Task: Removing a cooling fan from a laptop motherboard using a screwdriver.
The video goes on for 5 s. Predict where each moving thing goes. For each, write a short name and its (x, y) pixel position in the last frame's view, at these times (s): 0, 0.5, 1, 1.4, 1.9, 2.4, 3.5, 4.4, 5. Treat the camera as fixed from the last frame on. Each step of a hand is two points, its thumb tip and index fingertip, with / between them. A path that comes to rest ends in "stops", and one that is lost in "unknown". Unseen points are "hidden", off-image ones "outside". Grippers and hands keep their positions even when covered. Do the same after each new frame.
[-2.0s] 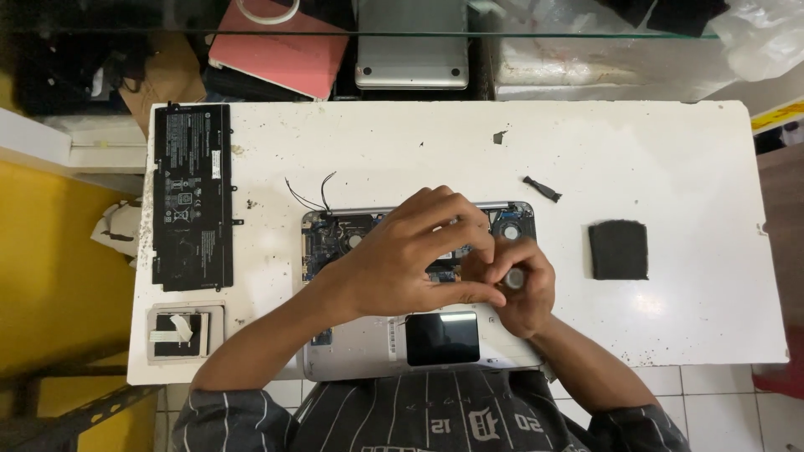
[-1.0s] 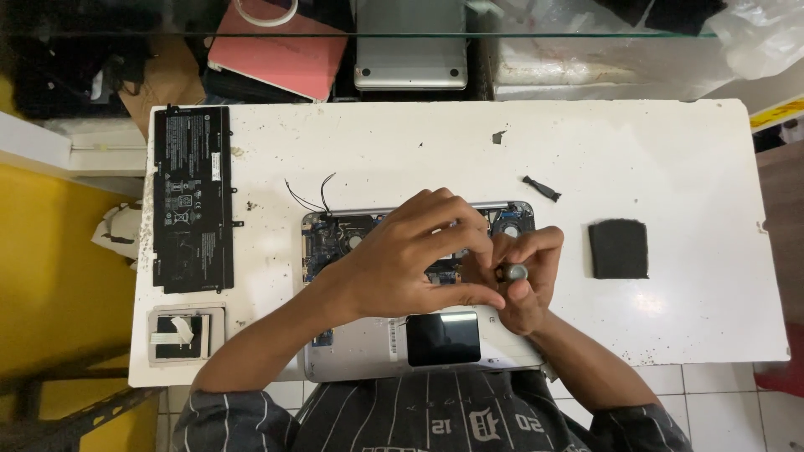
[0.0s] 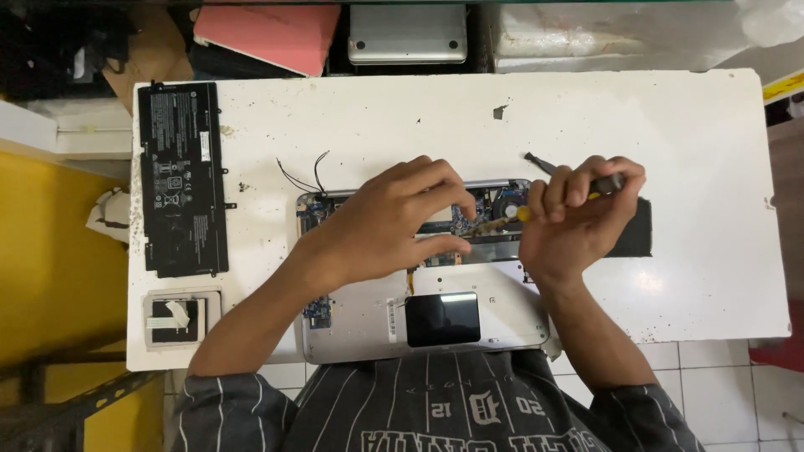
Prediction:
yellow and black screwdriver: (543, 208) (549, 202) (551, 201) (546, 203) (539, 205) (538, 199) (544, 190) (466, 207) (450, 203)
left hand: (467, 253)/(466, 219) (446, 245)/(446, 223) (455, 237)/(450, 239) (467, 223)/(466, 220) (472, 227)/(476, 227) (466, 215)/(466, 210) (462, 214)/(466, 202) (396, 243)/(391, 224) (396, 242)/(393, 231)
right hand: (634, 177)/(600, 178) (647, 174)/(624, 162) (648, 179)/(627, 163) (641, 179)/(620, 167) (631, 174)/(599, 192) (633, 169)/(599, 198) (627, 172)/(603, 175) (489, 206)/(499, 187) (480, 192)/(485, 177)

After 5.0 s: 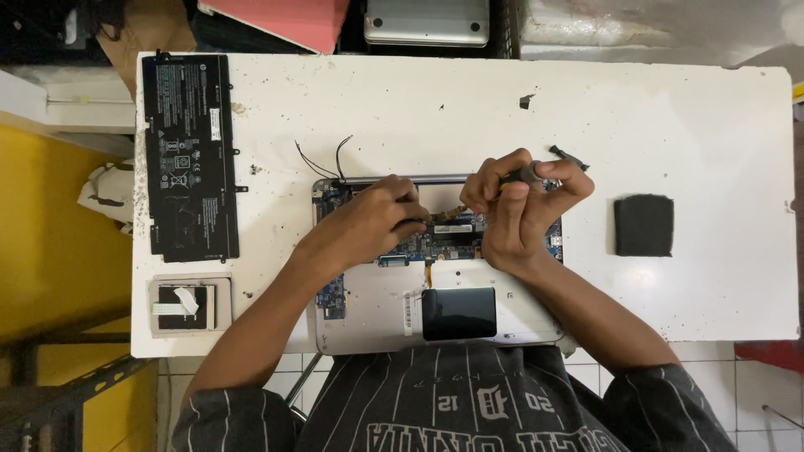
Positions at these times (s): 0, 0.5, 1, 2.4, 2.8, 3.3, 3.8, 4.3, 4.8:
yellow and black screwdriver: (496, 195) (494, 192) (477, 210) (462, 211) (459, 220) (470, 216) (472, 214) (469, 209) (478, 205)
left hand: (423, 231)/(419, 220) (424, 228)/(419, 224) (425, 229)/(422, 223) (424, 228)/(425, 225) (417, 218)/(421, 214) (438, 226)/(426, 189) (483, 227)/(493, 199) (482, 228)/(494, 194) (486, 227)/(501, 181)
right hand: (529, 185)/(538, 168) (525, 185)/(534, 168) (504, 218)/(509, 207) (501, 193)/(465, 205) (495, 196)/(453, 225) (501, 208)/(460, 208) (495, 207)/(458, 215) (489, 205)/(455, 209) (488, 201)/(472, 202)

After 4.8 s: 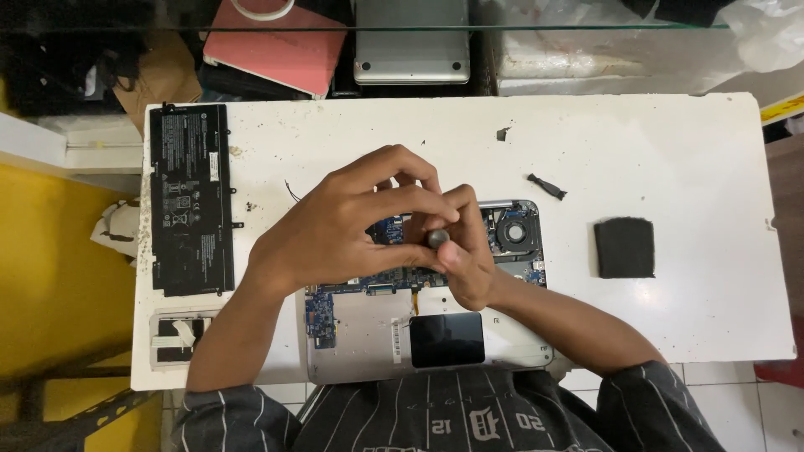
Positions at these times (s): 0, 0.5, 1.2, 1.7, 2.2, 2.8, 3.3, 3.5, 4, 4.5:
yellow and black screwdriver: (435, 241) (439, 248) (438, 253) (443, 254) (444, 265) (437, 257) stops
left hand: (442, 261)/(450, 220) (440, 266)/(451, 221) (439, 274)/(449, 230) (440, 281)/(450, 232) (440, 287)/(451, 241) (440, 279)/(451, 236) (438, 286)/(455, 230) (439, 291)/(452, 239) (441, 279)/(453, 235) (439, 288)/(451, 231)
right hand: (442, 238)/(432, 237) (447, 248)/(443, 239) (454, 251)/(436, 252) (455, 260)/(443, 246) (458, 250)/(437, 273) (447, 258)/(430, 256) (447, 258)/(431, 256) (454, 248)/(425, 278) (442, 264)/(426, 266) (442, 260)/(430, 252)

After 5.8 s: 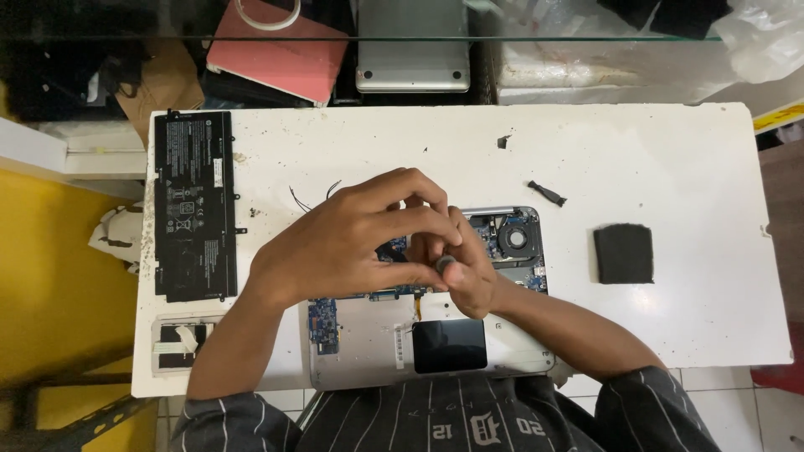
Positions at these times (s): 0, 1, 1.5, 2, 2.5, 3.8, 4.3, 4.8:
left hand: (444, 280)/(455, 239) (441, 286)/(450, 241) (441, 291)/(453, 242) (441, 290)/(452, 240) (441, 292)/(449, 240) (443, 304)/(461, 245) (442, 298)/(456, 241) (447, 294)/(461, 244)
right hand: (449, 267)/(438, 257) (449, 252)/(434, 273) (460, 247)/(436, 283) (457, 256)/(438, 260) (454, 265)/(445, 253) (454, 269)/(438, 261) (450, 266)/(446, 255) (456, 257)/(437, 277)

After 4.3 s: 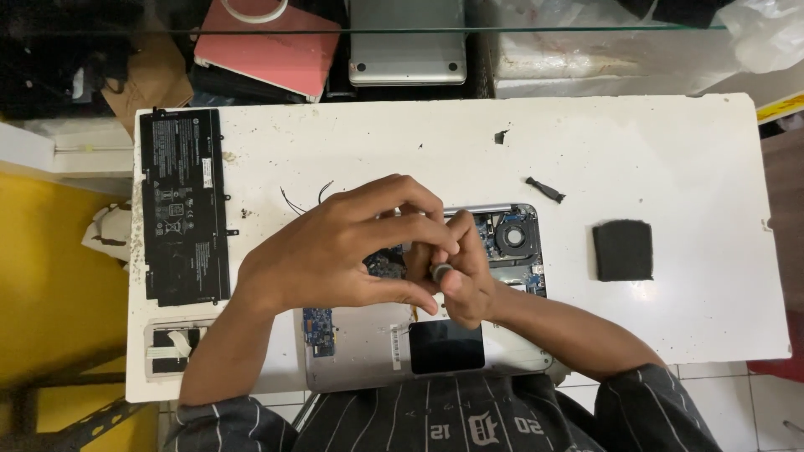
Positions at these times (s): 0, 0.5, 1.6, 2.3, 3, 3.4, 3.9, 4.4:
yellow and black screwdriver: (440, 271) (443, 278) (433, 272) (441, 274) (492, 237) (501, 216) (511, 207) (496, 215)
left hand: (436, 309)/(450, 252) (441, 305)/(455, 254) (444, 300)/(461, 267) (463, 306)/(446, 267) (400, 221)/(400, 205) (409, 262)/(406, 241) (419, 249)/(414, 245) (428, 243)/(429, 236)
right hand: (445, 276)/(441, 263) (451, 266)/(432, 284) (459, 272)/(420, 259) (445, 287)/(460, 278) (468, 248)/(534, 224) (495, 213)/(580, 184) (514, 202)/(599, 183) (506, 209)/(570, 201)

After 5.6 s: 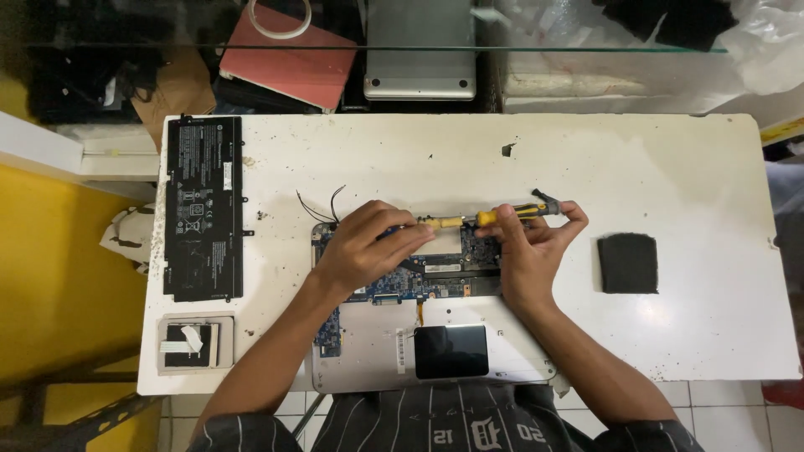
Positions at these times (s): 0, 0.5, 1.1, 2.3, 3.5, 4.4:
yellow and black screwdriver: (492, 217) (489, 219) (487, 219) (516, 230) (460, 281) (432, 291)
left hand: (428, 234)/(430, 231) (424, 229)/(424, 223) (423, 230)/(425, 223) (418, 264)/(420, 234) (418, 284)/(421, 268) (416, 265)/(421, 267)
right hand: (507, 211)/(554, 204) (522, 211)/(541, 205) (522, 205)/(531, 203) (521, 223)/(598, 209) (472, 294)/(494, 274) (450, 300)/(435, 287)

